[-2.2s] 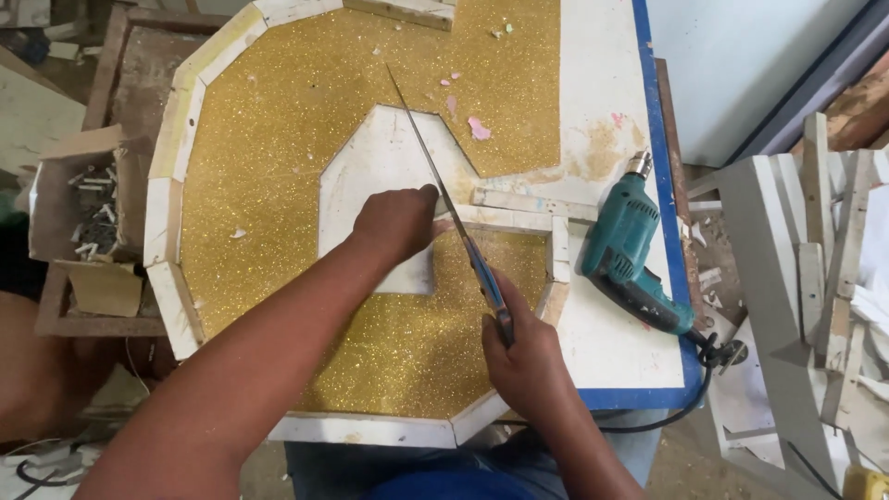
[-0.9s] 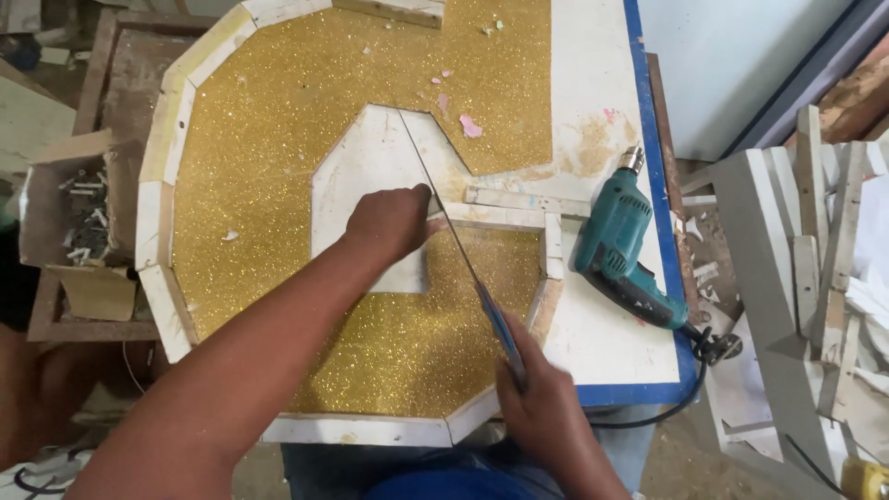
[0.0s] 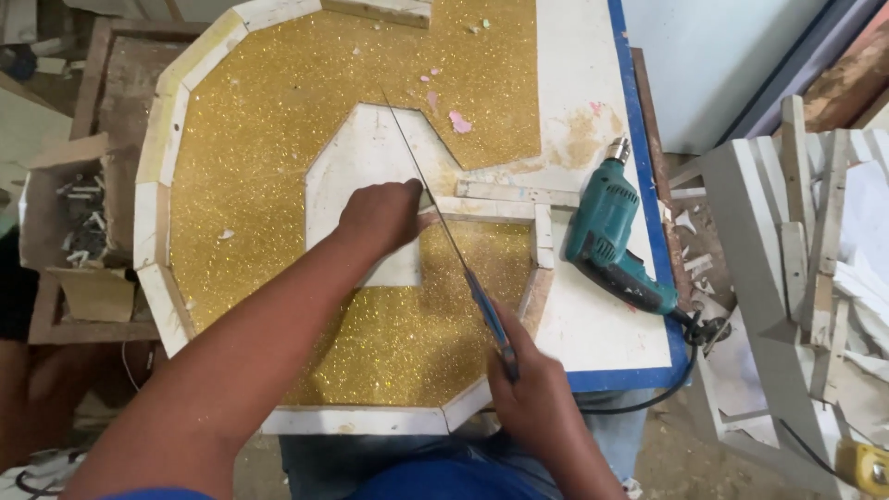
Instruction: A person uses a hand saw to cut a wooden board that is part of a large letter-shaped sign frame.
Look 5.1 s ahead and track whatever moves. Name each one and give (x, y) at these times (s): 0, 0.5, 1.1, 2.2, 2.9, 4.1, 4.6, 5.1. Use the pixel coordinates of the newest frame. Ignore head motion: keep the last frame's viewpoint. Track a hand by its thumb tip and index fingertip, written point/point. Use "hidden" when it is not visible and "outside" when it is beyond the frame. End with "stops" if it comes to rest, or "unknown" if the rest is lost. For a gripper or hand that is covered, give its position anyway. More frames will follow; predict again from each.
hand saw with blue handle: (451, 242) (459, 252) (491, 303) (472, 275) (471, 273) (440, 215) (499, 325) (478, 285)
right hand: (492, 356)/(494, 300) (503, 361)/(505, 311) (541, 431)/(547, 373) (518, 401)/(519, 341) (520, 401)/(520, 345) (482, 319)/(483, 274) (559, 475)/(558, 415) (529, 415)/(531, 360)

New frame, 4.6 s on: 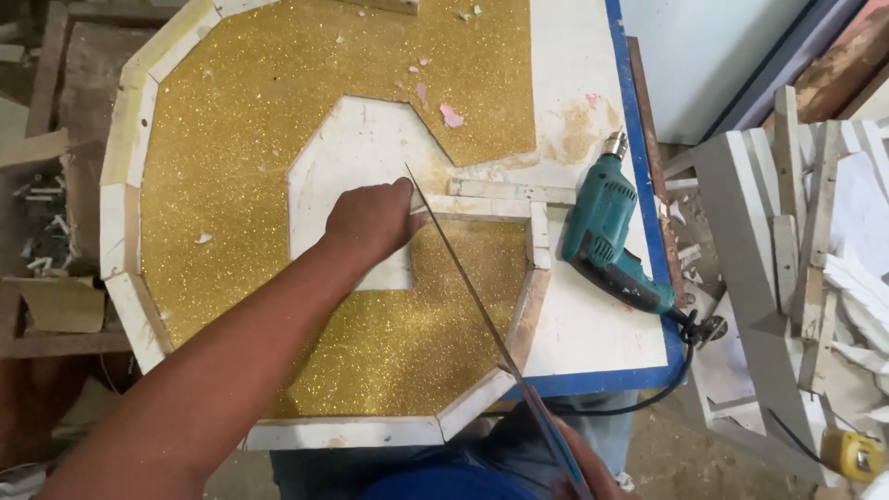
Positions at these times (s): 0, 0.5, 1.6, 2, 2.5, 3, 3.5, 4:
hand saw with blue handle: (495, 331) (474, 292) (454, 254) (491, 330) (437, 228) (455, 262) (503, 351) (437, 226)
right hand: (558, 485)/(557, 424) (528, 427)/(529, 369) (502, 370)/(502, 314) (563, 491)/(552, 422) (480, 340)/(478, 291) (507, 392)/(506, 332) (550, 436)/(533, 412) (482, 336)/(477, 287)

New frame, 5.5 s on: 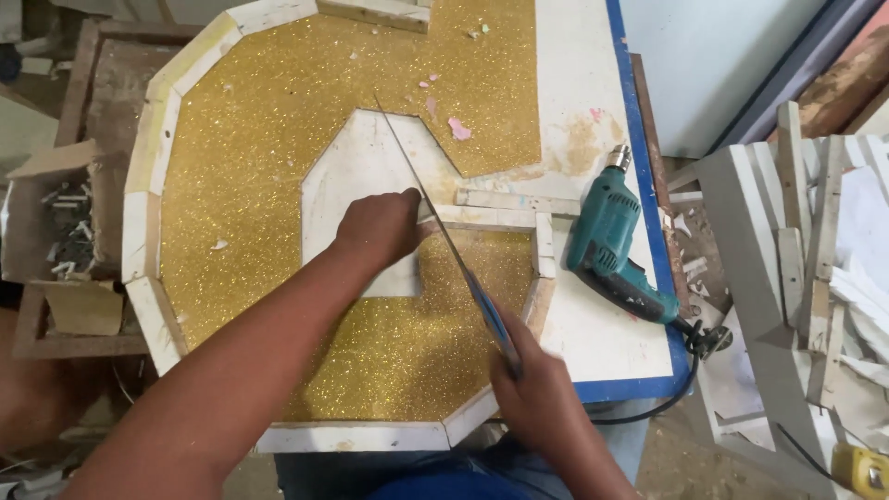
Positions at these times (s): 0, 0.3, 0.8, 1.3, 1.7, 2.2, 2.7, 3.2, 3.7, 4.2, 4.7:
hand saw with blue handle: (450, 242) (510, 357) (466, 273) (434, 212) (510, 362) (445, 236) (458, 256) (510, 355) (459, 255) (439, 218) (506, 346)
right hand: (499, 359)/(491, 303) (574, 476)/(566, 437) (516, 403)/(517, 346) (472, 316)/(468, 265) (558, 499)/(557, 437) (489, 347)/(485, 295) (507, 371)/(507, 318) (559, 469)/(555, 408) (508, 370)/(506, 315) (485, 322)/(483, 275) (563, 492)/(567, 432)

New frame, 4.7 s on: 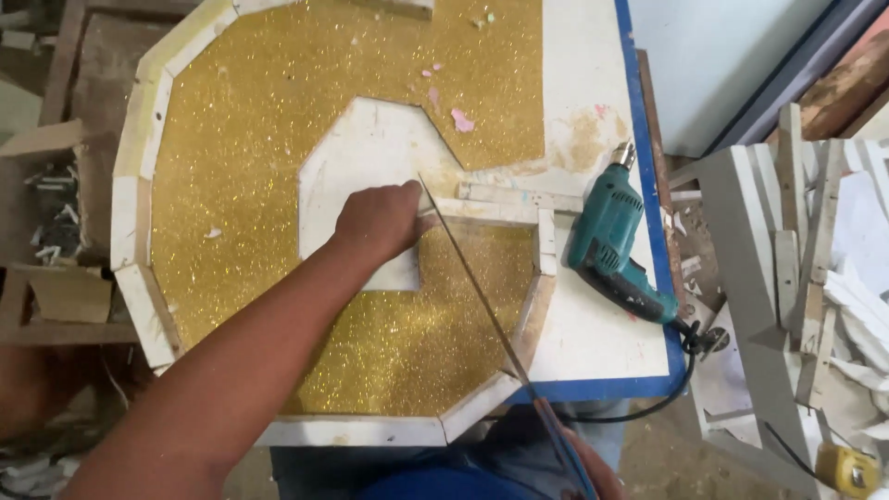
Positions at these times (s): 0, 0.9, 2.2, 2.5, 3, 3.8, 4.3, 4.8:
hand saw with blue handle: (506, 344) (471, 275) (511, 357) (448, 226) (506, 343) (497, 324) (482, 296) (435, 206)
right hand: (561, 492)/(566, 432) (525, 406)/(521, 348) (560, 482)/(557, 416) (494, 335)/(492, 285) (536, 417)/(536, 366) (561, 468)/(559, 410) (535, 433)/(535, 376) (477, 310)/(474, 262)

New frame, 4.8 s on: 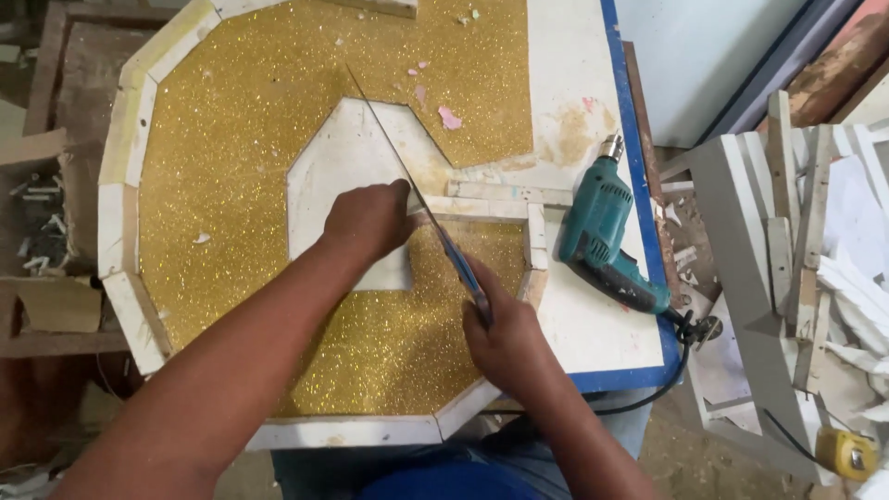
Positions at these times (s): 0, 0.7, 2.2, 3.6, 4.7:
hand saw with blue handle: (424, 204) (425, 205) (443, 238) (495, 325) (430, 208)
right hand: (468, 307)/(465, 258) (471, 314)/(464, 261) (485, 350)/(485, 302) (561, 459)/(566, 397) (475, 309)/(470, 261)

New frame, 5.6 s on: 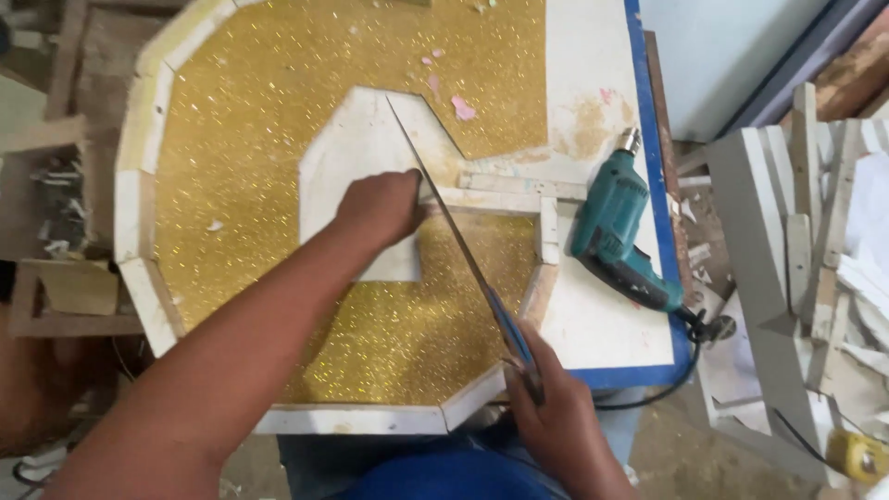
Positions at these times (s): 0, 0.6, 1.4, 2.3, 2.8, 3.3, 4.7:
hand saw with blue handle: (465, 250) (438, 197) (442, 200) (470, 255) (452, 223) (510, 323) (506, 328)
right hand: (511, 374)/(517, 324) (479, 298)/(479, 254) (482, 307)/(481, 258) (518, 383)/(522, 331) (498, 329)/(499, 284) (559, 436)/(553, 388) (549, 399)/(555, 350)

